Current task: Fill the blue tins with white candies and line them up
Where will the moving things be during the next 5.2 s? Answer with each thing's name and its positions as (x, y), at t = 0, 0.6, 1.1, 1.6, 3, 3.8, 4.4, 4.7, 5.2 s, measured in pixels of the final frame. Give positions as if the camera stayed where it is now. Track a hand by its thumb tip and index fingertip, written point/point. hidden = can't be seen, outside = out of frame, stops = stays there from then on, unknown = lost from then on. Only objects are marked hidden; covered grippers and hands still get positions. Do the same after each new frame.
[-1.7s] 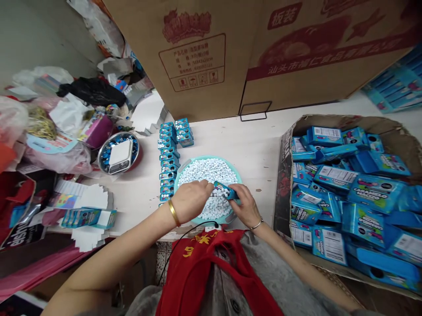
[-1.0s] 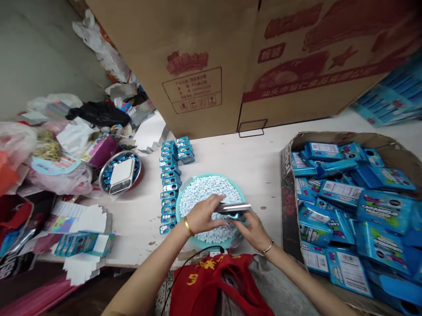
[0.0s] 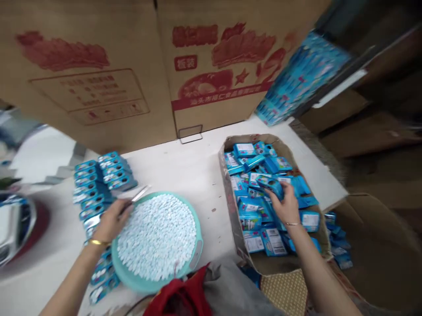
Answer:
narrow metal scoop: (138, 195) (171, 242) (161, 254) (162, 257) (162, 256) (151, 252) (164, 258) (162, 257) (145, 261)
blue candy tin: (271, 187) (195, 236) (198, 233) (180, 247) (188, 237) (188, 240) (192, 238) (179, 250) (178, 253)
left hand: (132, 207)/(133, 201) (169, 252)/(172, 245) (152, 270)/(154, 257) (151, 275)/(157, 266) (150, 273)/(154, 259) (142, 264)/(149, 257) (152, 275)/(156, 260) (149, 279)/(157, 267) (134, 278)/(138, 271)
right hand: (267, 191)/(277, 181) (196, 227)/(195, 220) (199, 242)/(201, 226) (190, 252)/(181, 240) (195, 242)/(190, 230) (196, 245)/(188, 234) (199, 243)/(192, 230) (189, 252)/(178, 242) (184, 260)/(182, 242)

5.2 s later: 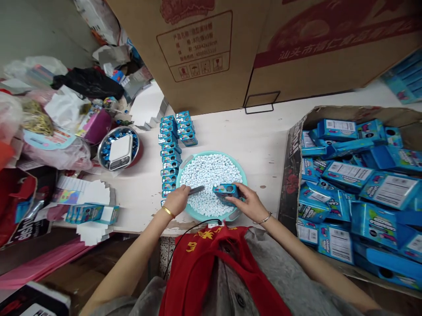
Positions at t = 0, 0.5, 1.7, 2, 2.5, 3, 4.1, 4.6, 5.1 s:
narrow metal scoop: (196, 190) (218, 190) (226, 178) (198, 135) (187, 137) (192, 149) (213, 188) (214, 186) (220, 187)
blue candy tin: (226, 190) (243, 183) (222, 185) (206, 138) (188, 143) stops
blue candy tin: hidden hidden hidden hidden (333, 141) (325, 143) (253, 189) (242, 188) (230, 190)
left hand: (189, 196)/(191, 194) (211, 195)/(213, 189) (215, 186)/(217, 178) (199, 147)/(196, 139) (184, 144)/(183, 139) (189, 157)/(188, 153) (217, 191)/(216, 186) (206, 195)/(208, 188) (210, 194)/(214, 194)
right hand: (229, 197)/(230, 186) (242, 191)/(248, 181) (226, 189)/(225, 177) (310, 141)/(318, 141) (312, 142)/(316, 146) (331, 147)/(336, 144) (255, 196)/(256, 185) (246, 196)/(245, 185) (237, 197)/(232, 186)

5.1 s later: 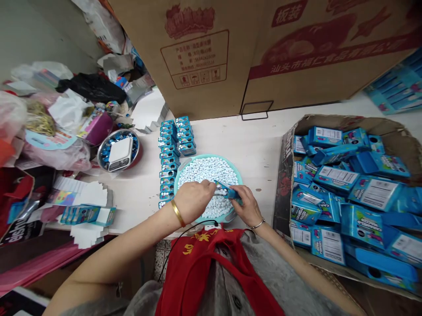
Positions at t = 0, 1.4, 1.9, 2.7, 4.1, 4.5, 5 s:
narrow metal scoop: (217, 187) (216, 186) (195, 188) (212, 189) (218, 187) (217, 187) (211, 186)
blue candy tin: (226, 190) (227, 188) (236, 186) (236, 185) (250, 182) (228, 187) (227, 193)
left hand: (207, 193)/(211, 194) (203, 194)/(207, 190) (188, 192)/(192, 191) (204, 195)/(206, 189) (209, 194)/(211, 188) (205, 194)/(210, 189) (202, 192)/(204, 187)
right hand: (233, 198)/(229, 187) (234, 195)/(230, 185) (242, 194)/(239, 183) (242, 193)/(239, 183) (251, 190)/(253, 180) (238, 195)/(232, 185) (230, 198)/(226, 187)

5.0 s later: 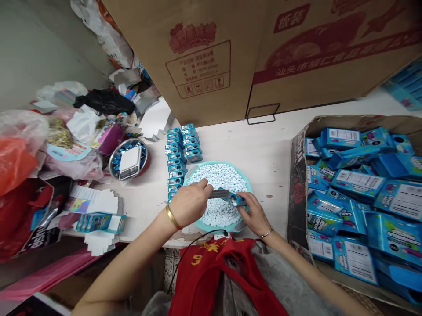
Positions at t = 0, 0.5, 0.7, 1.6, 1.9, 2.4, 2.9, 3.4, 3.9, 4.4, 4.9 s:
narrow metal scoop: (220, 194) (201, 152) (194, 146) (194, 181) (209, 204) (254, 214) (219, 186) (240, 153) (241, 150) (231, 164) (292, 185)
teal basket of white candies: (218, 197) (218, 197) (218, 197) (226, 191) (249, 196) (286, 202) (277, 196) (270, 191) stops
blue candy tin: (236, 199) (203, 159) (194, 154) stops
blue candy tin: hidden hidden hidden hidden hidden hidden hidden hidden outside (404, 228) (332, 218)
cardboard tray of blue tins: (363, 202) (363, 202) (363, 202) (363, 202) (363, 202) (400, 206) (406, 197) stops
left hand: (210, 201)/(212, 196) (197, 163)/(196, 157) (191, 155)/(189, 151) (194, 189)/(189, 191) (211, 213)/(206, 210) (260, 233)/(251, 213) (224, 196)/(225, 194) (234, 159)/(235, 159) (239, 156)/(236, 157) (233, 172)/(231, 173) (302, 195)/(299, 197)
right hand: (240, 205)/(235, 194) (241, 177)/(247, 170) (244, 179)/(243, 181) (262, 180)/(261, 185) (287, 187)/(286, 191) (329, 196)/(327, 200) unknown

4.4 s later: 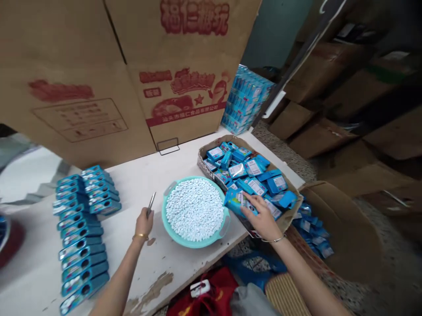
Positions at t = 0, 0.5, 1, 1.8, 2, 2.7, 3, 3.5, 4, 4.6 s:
narrow metal scoop: (151, 203) (192, 203) (194, 196) (192, 194) (192, 196) (186, 211) (167, 223) (151, 210) (176, 232) (185, 214)
blue candy tin: (240, 205) (218, 216) (224, 201) (220, 199) (218, 203) (233, 220) (226, 227) (220, 232) (208, 199) (210, 199)
left hand: (154, 210)/(153, 212) (199, 208)/(200, 210) (196, 201)/(195, 204) (196, 200)/(195, 202) (196, 201)/(195, 204) (196, 220)/(191, 222) (171, 233)/(166, 232) (151, 221)/(147, 215) (175, 240)/(175, 238) (181, 222)/(180, 214)
right hand: (241, 209)/(242, 194) (218, 214)/(221, 206) (225, 195)/(223, 196) (222, 193)/(222, 195) (220, 199)/(219, 199) (234, 214)/(228, 209) (230, 214)/(225, 210) (219, 216)/(213, 217) (211, 188)/(205, 193) (211, 200)/(210, 194)

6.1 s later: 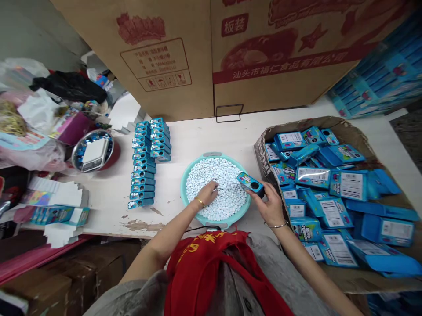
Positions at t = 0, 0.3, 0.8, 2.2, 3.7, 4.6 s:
narrow metal scoop: (220, 187) (216, 188) (224, 188) (223, 188) (220, 188) (213, 169)
blue candy tin: (251, 183) (244, 186) (228, 193) (228, 193) (224, 192) (222, 175)
left hand: (217, 192)/(220, 188) (208, 195)/(210, 190) (217, 194)/(216, 195) (215, 196)/(217, 195) (213, 196)/(215, 198) (214, 180)/(211, 173)
right hand: (250, 192)/(253, 182) (244, 194)/(246, 183) (231, 199)/(229, 188) (232, 200)/(230, 188) (229, 200)/(226, 188) (287, 164)/(290, 157)

